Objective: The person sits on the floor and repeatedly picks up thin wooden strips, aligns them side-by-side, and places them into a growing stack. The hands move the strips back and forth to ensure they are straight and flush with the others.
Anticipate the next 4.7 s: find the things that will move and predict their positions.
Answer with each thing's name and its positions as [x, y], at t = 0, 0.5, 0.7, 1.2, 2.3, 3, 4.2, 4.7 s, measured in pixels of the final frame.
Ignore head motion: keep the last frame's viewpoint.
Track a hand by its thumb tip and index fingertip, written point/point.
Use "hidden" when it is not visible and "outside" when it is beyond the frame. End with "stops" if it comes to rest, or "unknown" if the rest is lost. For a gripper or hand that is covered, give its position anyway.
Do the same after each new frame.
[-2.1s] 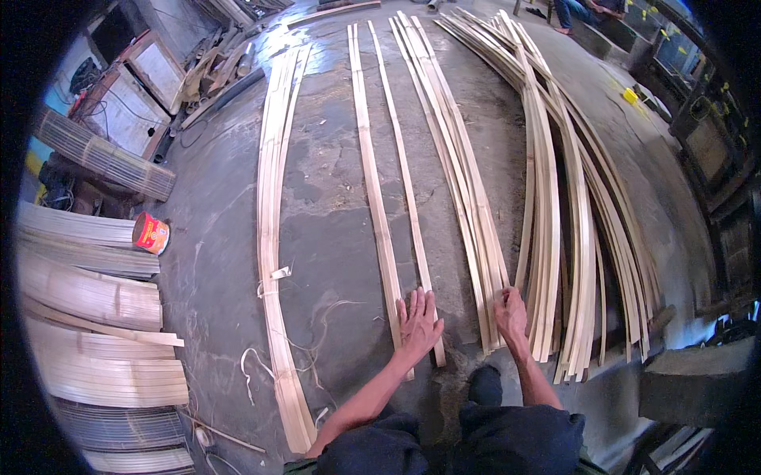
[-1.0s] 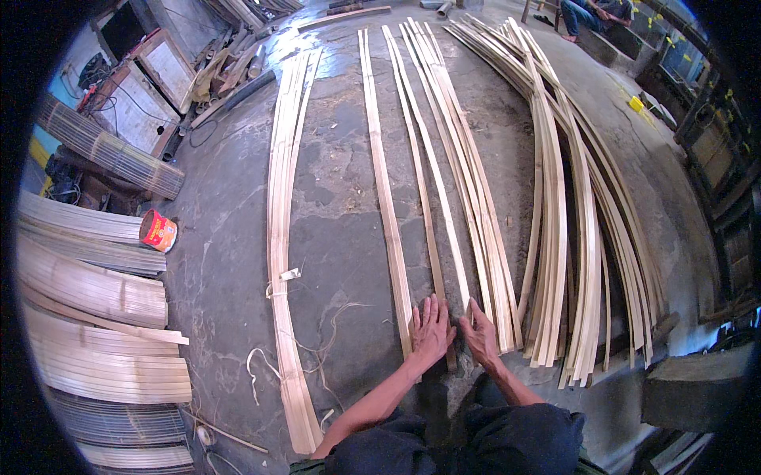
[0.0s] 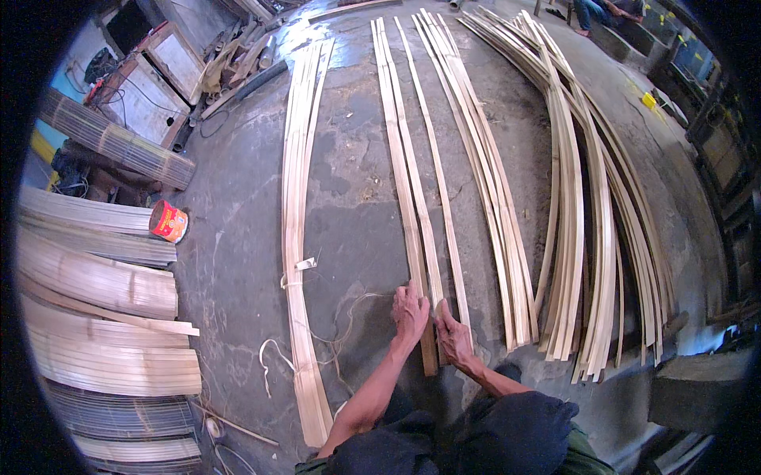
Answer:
thin bamboo strip: [400, 196] [404, 206] [408, 210] [398, 209] [390, 197] stops
thin bamboo strip: [419, 195] [419, 206] [422, 211] [424, 197] stops
thin bamboo strip: hidden hidden hidden hidden [508, 198] [492, 192] [441, 192] [430, 193]
left hand: [425, 300]/[411, 281] [425, 297]/[410, 281] [428, 298]/[414, 282] [417, 294]/[409, 289] [455, 313]/[446, 289] [457, 316]/[445, 290] [446, 311]/[434, 283] [440, 306]/[432, 280]
right hand: [440, 320]/[443, 300] [441, 324]/[445, 302] [440, 326]/[444, 304] [442, 327]/[450, 302] [517, 303]/[526, 288] [499, 314]/[507, 299] [461, 321]/[468, 302] [452, 323]/[455, 302]

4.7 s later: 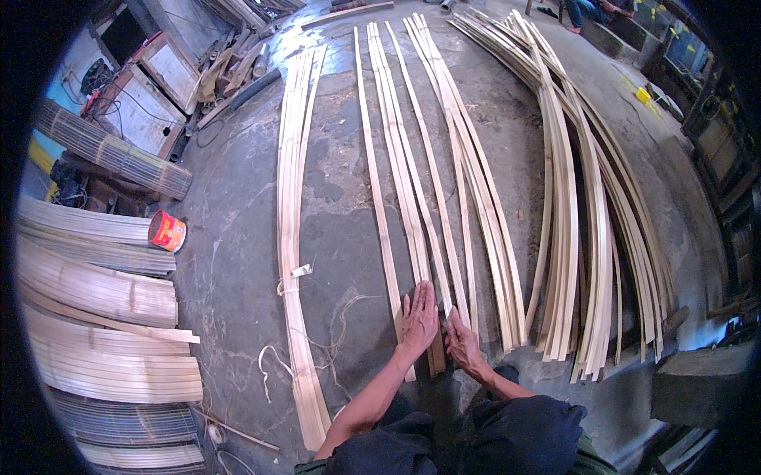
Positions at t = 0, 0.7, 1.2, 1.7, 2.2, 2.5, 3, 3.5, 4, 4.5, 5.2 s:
thin bamboo strip: [440, 196] [440, 196] [440, 196] [440, 196] [451, 201] [448, 198] [444, 193] [425, 198] [416, 199] stops
thin bamboo strip: [422, 197] [422, 209] [423, 213] [413, 199] stops
thin bamboo strip: [461, 196] [461, 196] [461, 196] [461, 196] [461, 196] [462, 199] [471, 190] [465, 190] [431, 197] [434, 195] [421, 198]
left hand: [435, 309]/[427, 284] [434, 310]/[426, 284] [441, 311]/[438, 289] [480, 316]/[458, 283] [470, 317]/[455, 282] [465, 317]/[453, 284] [472, 320]/[458, 286] [448, 305]/[436, 279] [441, 309]/[436, 286] [441, 305]/[433, 284] [412, 297]/[413, 289]
right hand: [448, 326]/[451, 305] [445, 330]/[449, 308] [445, 330]/[448, 311] [512, 305]/[522, 288] [496, 305]/[502, 290] [468, 319]/[482, 294] [490, 312]/[494, 312] [482, 311]/[486, 298] [456, 320]/[459, 302] [456, 324]/[460, 307] [418, 341]/[420, 317]

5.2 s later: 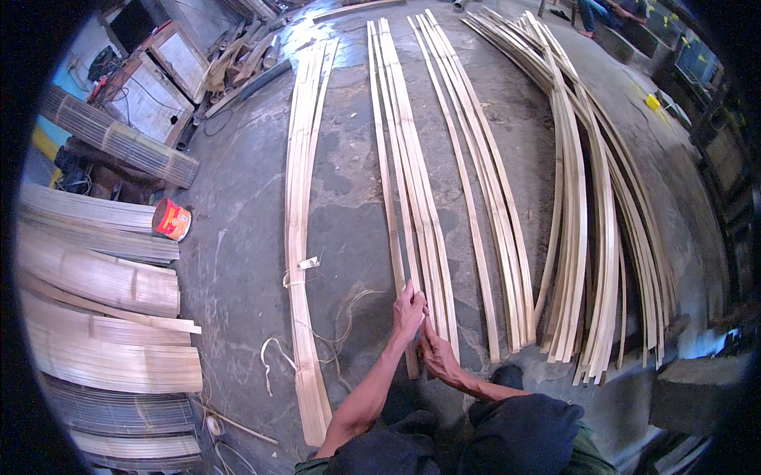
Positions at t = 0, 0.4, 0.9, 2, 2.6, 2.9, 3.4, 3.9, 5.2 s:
thin bamboo strip: hidden hidden hidden [508, 201] [510, 193] [492, 187] [472, 188] [440, 193] [442, 194]
left hand: [420, 293]/[420, 286] [421, 292]/[420, 284] [411, 302]/[394, 282] [396, 293]/[386, 279] [404, 295]/[386, 279] [454, 309]/[445, 283] [454, 310]/[446, 284] [450, 307]/[446, 284] [449, 306]/[443, 283]
right hand: [424, 338]/[427, 313] [424, 337]/[427, 311] [423, 333]/[425, 313] [494, 301]/[502, 285] [524, 298]/[532, 277] [503, 303]/[513, 286] [481, 312]/[490, 293] [458, 321]/[464, 301] [463, 318]/[468, 300]

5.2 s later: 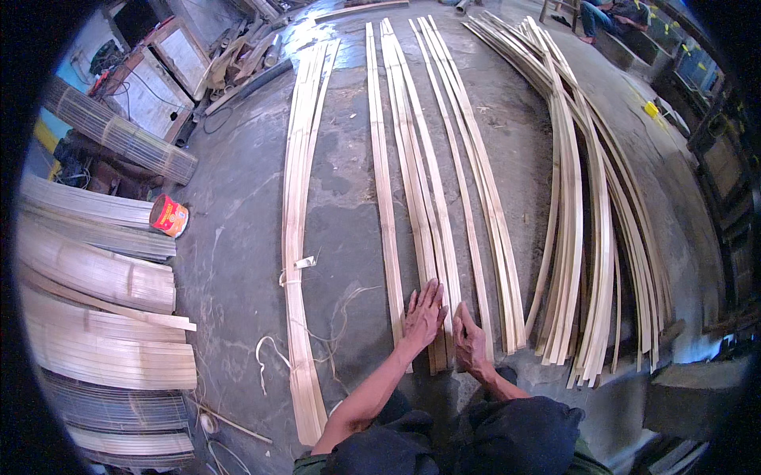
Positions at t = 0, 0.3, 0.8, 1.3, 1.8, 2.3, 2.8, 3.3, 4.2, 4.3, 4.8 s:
thin bamboo strip: [389, 198] [389, 198] [389, 198] [389, 198] [389, 198] [388, 210] [388, 208] [431, 201] [420, 193] [417, 196] [405, 206]
thin bamboo strip: [439, 196] [429, 190] [394, 197] [385, 198] [368, 202] [362, 219] [350, 215] [356, 219] [374, 195] [375, 198] [372, 210]
left hand: [444, 307]/[438, 284] [433, 280]/[423, 267] [409, 291]/[396, 272] [401, 287]/[390, 271] [380, 293]/[371, 279] [382, 294]/[374, 278] [381, 289]/[370, 279] [392, 291]/[376, 278] [396, 284]/[382, 271] [396, 285]/[382, 272] [402, 290]/[390, 269]
right hand: [457, 319]/[463, 301] [447, 324]/[452, 305] [411, 334]/[411, 311] [416, 339]/[416, 318] [427, 339]/[423, 327] [392, 337]/[390, 324] [399, 333]/[417, 304] [451, 311]/[459, 286] [433, 327]/[441, 304] [429, 330]/[438, 305] [417, 336]/[427, 306]

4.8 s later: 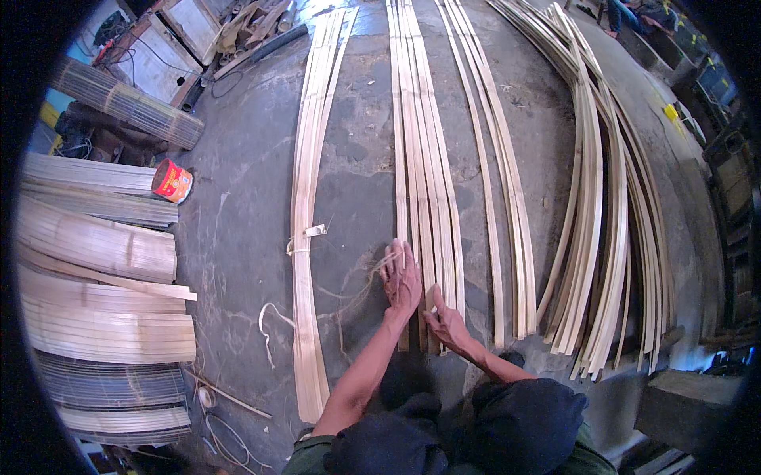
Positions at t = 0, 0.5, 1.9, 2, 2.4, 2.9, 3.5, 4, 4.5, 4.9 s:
thin bamboo strip: [423, 178] [410, 188] [400, 182] [401, 184] [405, 190] [402, 168] stops
thin bamboo strip: [486, 173] [486, 173] [486, 173] [486, 173] [486, 173] [491, 171] [468, 165] [464, 166] [463, 166] [426, 160]
thin bamboo strip: [401, 178] [388, 188] [381, 183] [382, 185] [384, 168] stops
left hand: [414, 265]/[404, 243] [399, 269]/[395, 247] [404, 279]/[395, 256] [404, 277]/[394, 253] [406, 277]/[396, 254] [448, 283]/[438, 258] [459, 286]/[455, 260] [459, 285]/[456, 260] [455, 278]/[447, 257] [437, 255]/[424, 243]
right hand: [426, 314]/[439, 283] [408, 317]/[422, 283] [408, 319]/[417, 287] [409, 317]/[417, 285] [414, 311]/[417, 287] [489, 306]/[500, 286] [469, 298]/[474, 278] [468, 298]/[474, 281] [468, 307]/[476, 286] [436, 300]/[442, 283]

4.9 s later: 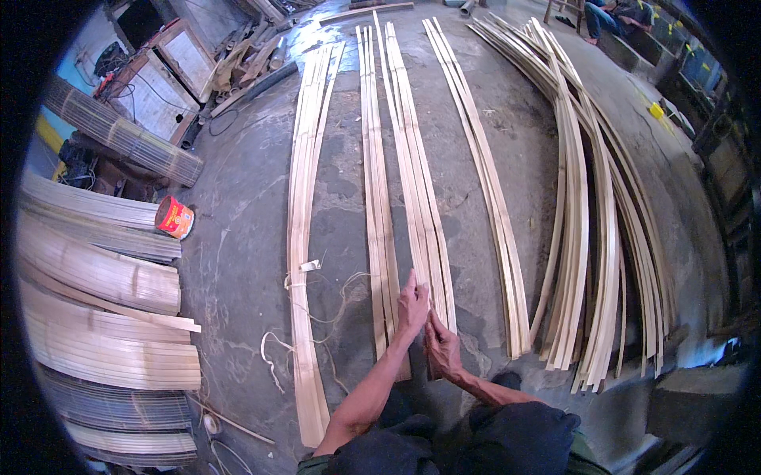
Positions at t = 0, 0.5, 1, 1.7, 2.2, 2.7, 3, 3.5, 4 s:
thin bamboo strip: [409, 194] [406, 200] [391, 202] [396, 213] [393, 207] [360, 209] [367, 212] [358, 212] [367, 220]
left hand: [427, 284]/[415, 273] [420, 293]/[407, 277] [406, 286]/[394, 274] [397, 297]/[392, 276] [402, 284]/[389, 274] [369, 282]/[359, 273] [375, 290]/[363, 280] stops
right hand: [429, 327]/[434, 310] [422, 334]/[424, 315] [412, 330]/[412, 310] [408, 339]/[415, 312] [416, 346]/[414, 325] [423, 352]/[421, 337] stops

